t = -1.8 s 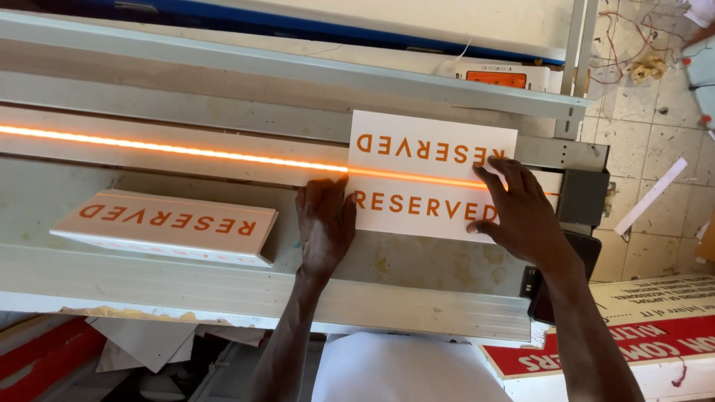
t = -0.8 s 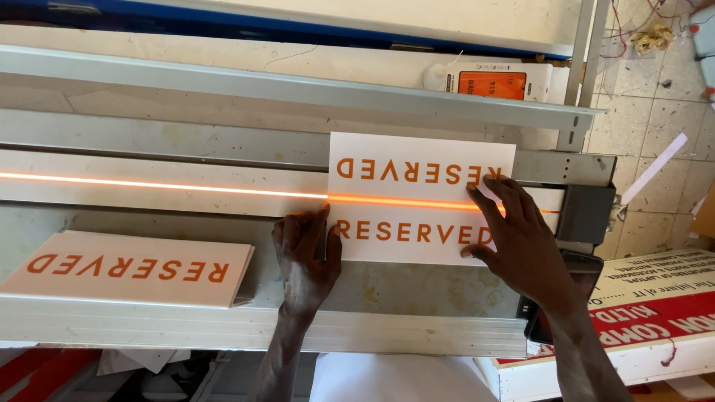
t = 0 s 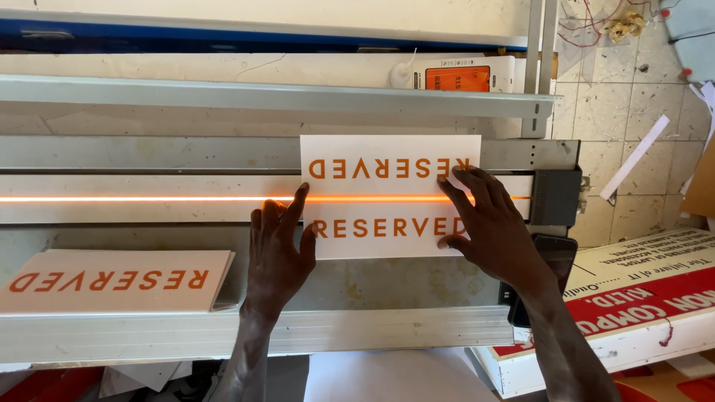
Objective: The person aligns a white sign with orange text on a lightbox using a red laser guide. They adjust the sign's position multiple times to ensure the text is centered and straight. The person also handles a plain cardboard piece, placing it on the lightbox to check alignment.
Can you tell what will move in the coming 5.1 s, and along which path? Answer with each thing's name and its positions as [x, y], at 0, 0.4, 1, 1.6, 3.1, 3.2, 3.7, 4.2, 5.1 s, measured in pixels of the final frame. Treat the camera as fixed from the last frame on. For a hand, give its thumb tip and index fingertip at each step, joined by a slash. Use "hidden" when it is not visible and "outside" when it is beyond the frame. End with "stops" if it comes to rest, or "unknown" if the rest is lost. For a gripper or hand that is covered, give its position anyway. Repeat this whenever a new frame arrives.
right hand: [445, 243]/[440, 184] [465, 232]/[472, 183] [475, 211]/[488, 182] [472, 223]/[478, 208] [471, 226]/[469, 205] [474, 226]/[472, 202] stops

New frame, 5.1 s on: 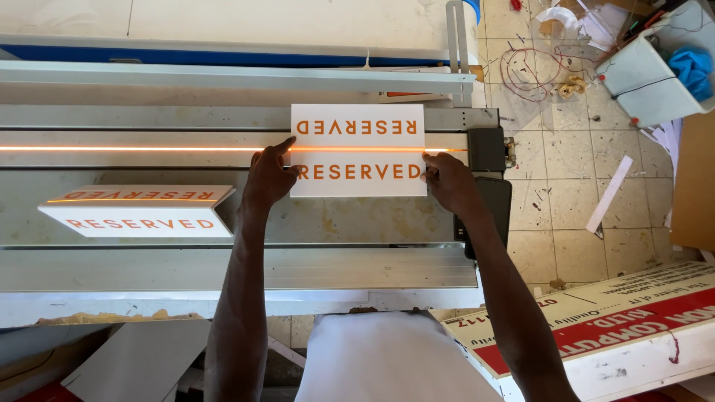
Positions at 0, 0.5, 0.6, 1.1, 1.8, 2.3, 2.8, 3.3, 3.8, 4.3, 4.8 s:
left hand: [300, 171]/[294, 141] [299, 169]/[293, 140] [300, 170]/[292, 141] [300, 171]/[293, 142] [298, 169]/[292, 141] [336, 170]/[301, 145] [349, 173]/[300, 142] [355, 169]/[299, 138] stops
right hand: [426, 174]/[423, 157] [424, 176]/[424, 157] [425, 175]/[424, 157] [426, 174]/[423, 156] [426, 174]/[423, 156] [427, 174]/[423, 157] [426, 174]/[423, 157] [428, 174]/[426, 164] [454, 163]/[444, 162] [549, 149]/[540, 146] [520, 156]/[515, 147]

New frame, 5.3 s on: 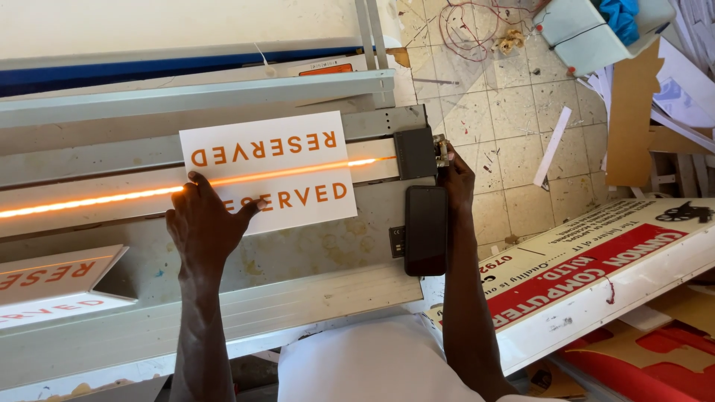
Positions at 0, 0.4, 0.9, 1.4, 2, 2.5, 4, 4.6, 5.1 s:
left hand: [265, 201]/[193, 173] [266, 200]/[194, 173] [265, 201]/[194, 174] [266, 200]/[192, 174] [266, 201]/[192, 174] [265, 201]/[192, 174] [265, 200]/[193, 173] [268, 198]/[197, 173] [253, 193]/[197, 171]
right hand: [447, 153]/[446, 144] [447, 154]/[446, 143] [449, 156]/[448, 145] [447, 156]/[446, 143] [447, 159]/[447, 145] [447, 159]/[446, 145] [471, 151]/[470, 140] [350, 186]/[342, 174] [356, 183]/[348, 166]

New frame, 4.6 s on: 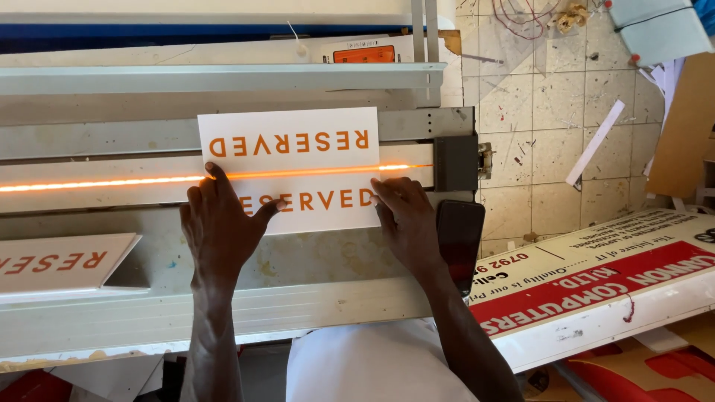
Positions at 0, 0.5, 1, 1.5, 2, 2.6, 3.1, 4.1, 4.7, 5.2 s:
left hand: [287, 202]/[213, 167] [271, 194]/[214, 165] [252, 189]/[211, 164] [222, 198]/[204, 191] [215, 203]/[211, 193] stops
right hand: [378, 199]/[370, 185] [384, 195]/[378, 177] [385, 192]/[380, 177] [386, 190]/[383, 176] [387, 187]/[385, 173] [388, 184]/[386, 172] stops

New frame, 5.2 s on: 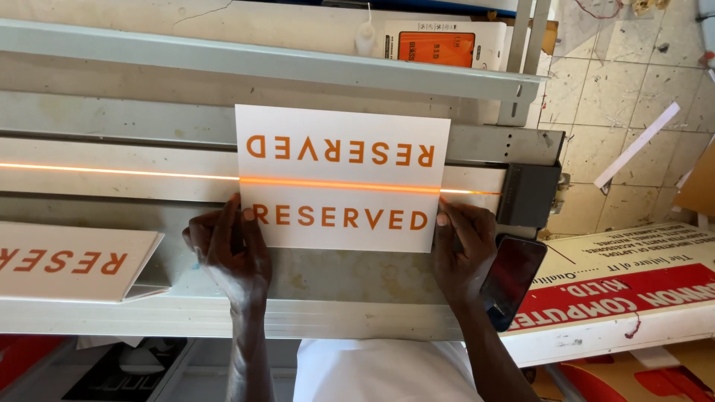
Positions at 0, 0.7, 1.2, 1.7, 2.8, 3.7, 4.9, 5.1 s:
folded white RESERVED tent sign: [67, 264] [67, 264] [59, 247] [49, 237] [4, 227] outside [262, 312] [264, 304]
left hand: [244, 211]/[238, 198] [283, 334]/[262, 330] outside outside outside outside [101, 360]/[85, 362] [114, 349]/[104, 348]
right hand: [443, 214]/[441, 197] [437, 232]/[448, 213] [129, 325]/[124, 282] [93, 321]/[80, 289] [48, 324]/[39, 278] [14, 351]/[28, 290] [318, 369]/[333, 354] [320, 363]/[335, 349]

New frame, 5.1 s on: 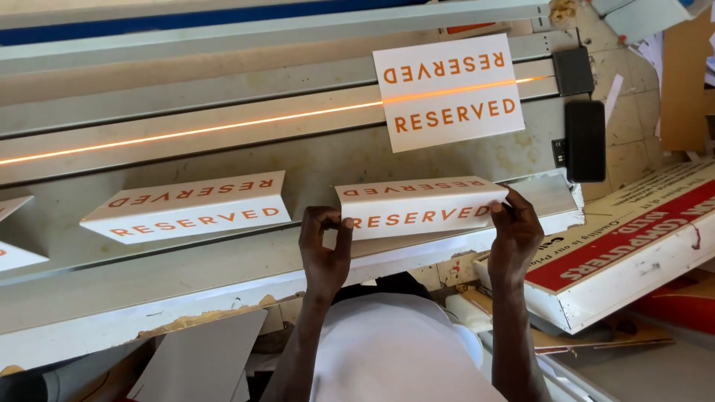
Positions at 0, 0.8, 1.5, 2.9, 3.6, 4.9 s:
folded white RESERVED tent sign: [419, 207] [390, 201] [285, 187] [292, 188] stops
folded white RESERVED tent sign: [190, 208] [151, 219] [93, 211] stops
left hand: [347, 218]/[341, 216] [247, 198]/[235, 185] [205, 214]/[205, 201] [225, 219]/[210, 194] [225, 219]/[212, 194] [213, 215]/[208, 190]
right hand: [496, 206]/[504, 191] [463, 197]/[469, 182] [366, 166]/[364, 149] [387, 168]/[369, 164] stops

